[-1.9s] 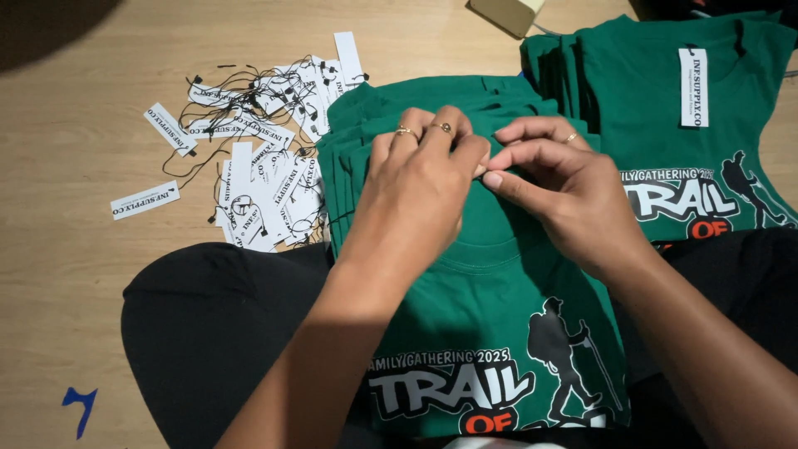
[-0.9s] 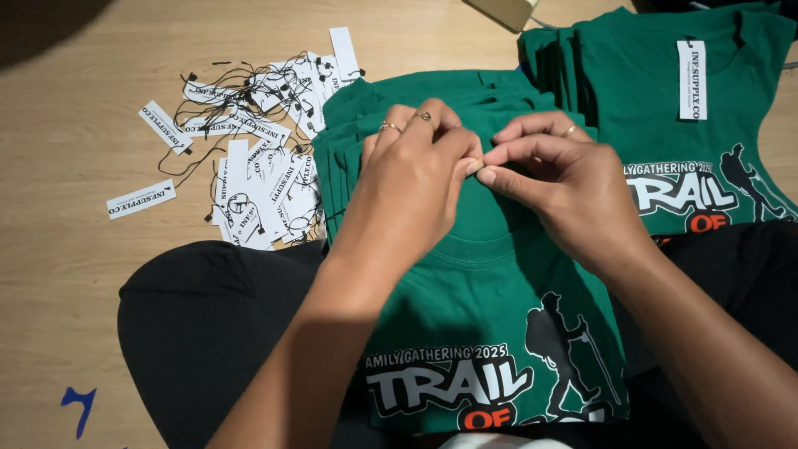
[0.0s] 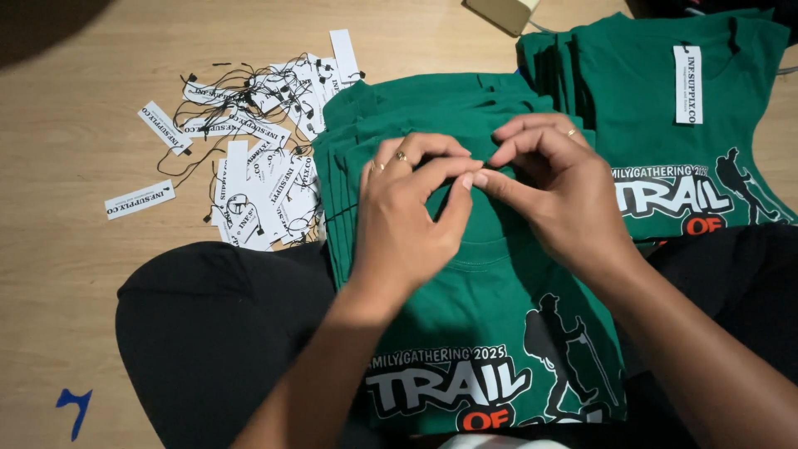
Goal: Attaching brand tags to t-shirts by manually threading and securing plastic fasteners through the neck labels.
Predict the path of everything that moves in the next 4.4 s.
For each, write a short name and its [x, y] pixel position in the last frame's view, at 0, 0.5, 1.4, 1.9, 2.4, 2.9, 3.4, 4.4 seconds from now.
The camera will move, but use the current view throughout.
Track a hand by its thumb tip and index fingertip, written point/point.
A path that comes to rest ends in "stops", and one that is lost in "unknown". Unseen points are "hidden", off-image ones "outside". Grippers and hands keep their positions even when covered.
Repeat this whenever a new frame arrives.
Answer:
left hand: [468, 177]/[477, 169] [475, 165]/[474, 168] [474, 162]/[477, 164] [477, 172]/[476, 167] [475, 167]/[485, 159] [476, 164]/[477, 164] [476, 162]/[473, 165] [459, 155]/[473, 158]
right hand: [477, 178]/[495, 162] [508, 165]/[496, 158] [492, 167]/[490, 167] [495, 169]/[496, 168] [495, 166]/[494, 169] [491, 168]/[493, 153] [495, 167]/[499, 166] [506, 179]/[513, 183]

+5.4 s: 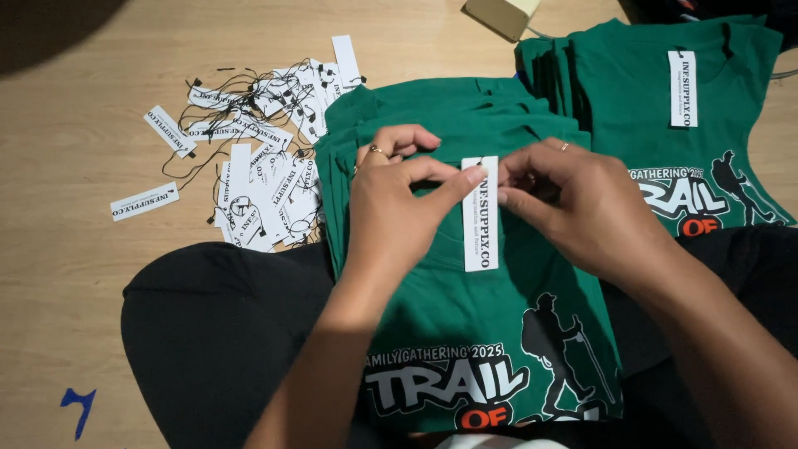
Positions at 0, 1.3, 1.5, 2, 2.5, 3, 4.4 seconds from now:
white brand tag with black string fastener: [480, 213] [449, 220] [452, 219] [458, 197] [441, 182] [414, 204] [438, 232]
left hand: [478, 175]/[468, 183] [494, 250]/[474, 228] [489, 248]/[472, 242] [492, 253]/[493, 239] [490, 243]/[476, 232] [506, 253]/[494, 244] [425, 211]/[409, 200]
right hand: [501, 196]/[495, 184] [485, 201]/[485, 190] [490, 215]/[492, 204] [512, 262]/[485, 247] [505, 224]/[492, 230] [513, 229]/[505, 227] [476, 288]/[497, 248]

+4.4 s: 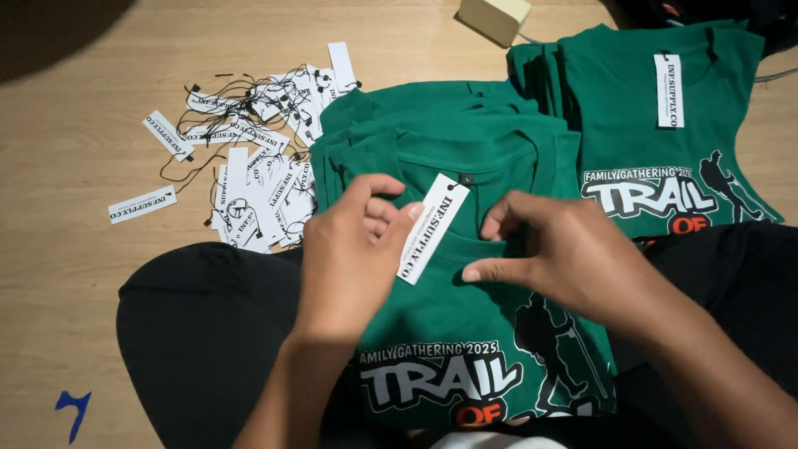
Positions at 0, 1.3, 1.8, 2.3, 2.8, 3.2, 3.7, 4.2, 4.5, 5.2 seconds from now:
white brand tag with black string fastener: [431, 228] [456, 226] [456, 226] [447, 217] [455, 231] [455, 231] [484, 230] [471, 232] stops
left hand: [418, 206]/[403, 196] [425, 174]/[416, 116] [367, 205]/[328, 178] [340, 153]/[333, 166] [431, 190]/[440, 150] [425, 214]/[457, 163] [443, 207]/[463, 169] [466, 209]/[461, 171] stops
right hand: [469, 282]/[490, 243] [506, 173]/[489, 121] [556, 201]/[569, 165] [570, 128]/[565, 144] [504, 181]/[489, 138] [498, 197]/[498, 148] [489, 201]/[498, 155] [486, 244]/[477, 199] [481, 258]/[474, 222] [485, 242]/[482, 235]

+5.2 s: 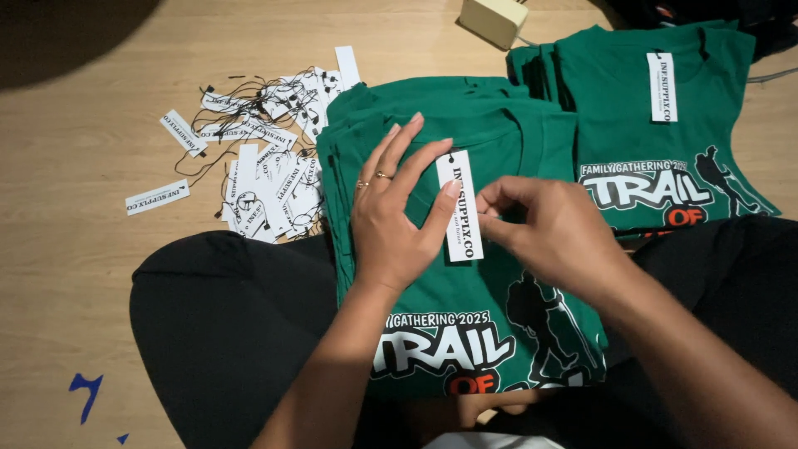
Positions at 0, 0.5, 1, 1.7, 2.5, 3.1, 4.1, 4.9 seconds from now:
left hand: [458, 182]/[450, 143] [457, 180]/[450, 141] [453, 180]/[449, 142] [451, 182]/[449, 147] [452, 182]/[448, 148] [421, 169]/[427, 126] [418, 171]/[393, 114] [357, 174]/[335, 157]
right hand: [478, 220]/[477, 214] [478, 239]/[473, 238] [465, 254]/[461, 252] [475, 244]/[476, 221] [488, 230]/[491, 208] [485, 176]/[473, 130] [507, 152]/[491, 111] [553, 158]/[574, 133]

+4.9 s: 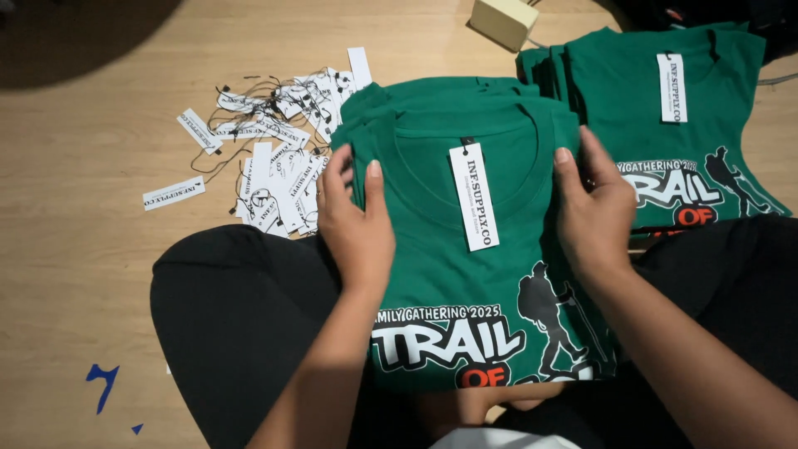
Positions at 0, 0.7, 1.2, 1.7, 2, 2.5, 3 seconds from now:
white brand tag with black string fastener: [474, 197] [474, 196] [472, 198] [473, 202] [474, 201] [473, 198] [468, 174]
folded green printed t-shirt: [476, 249] [474, 249] [473, 248] [475, 259] [475, 253] [475, 248] [472, 226]
left hand: [370, 168]/[348, 152] [362, 146]/[349, 142] [366, 134]/[359, 127] [351, 182]/[364, 156] [373, 145]/[354, 103] [381, 126]/[361, 120] [367, 125]/[338, 122]
right hand: [562, 154]/[583, 131] [582, 126]/[598, 114] [566, 127]/[575, 115] [572, 152]/[577, 130] [567, 141]/[567, 129] [568, 125]/[576, 106] [567, 119]/[579, 111]

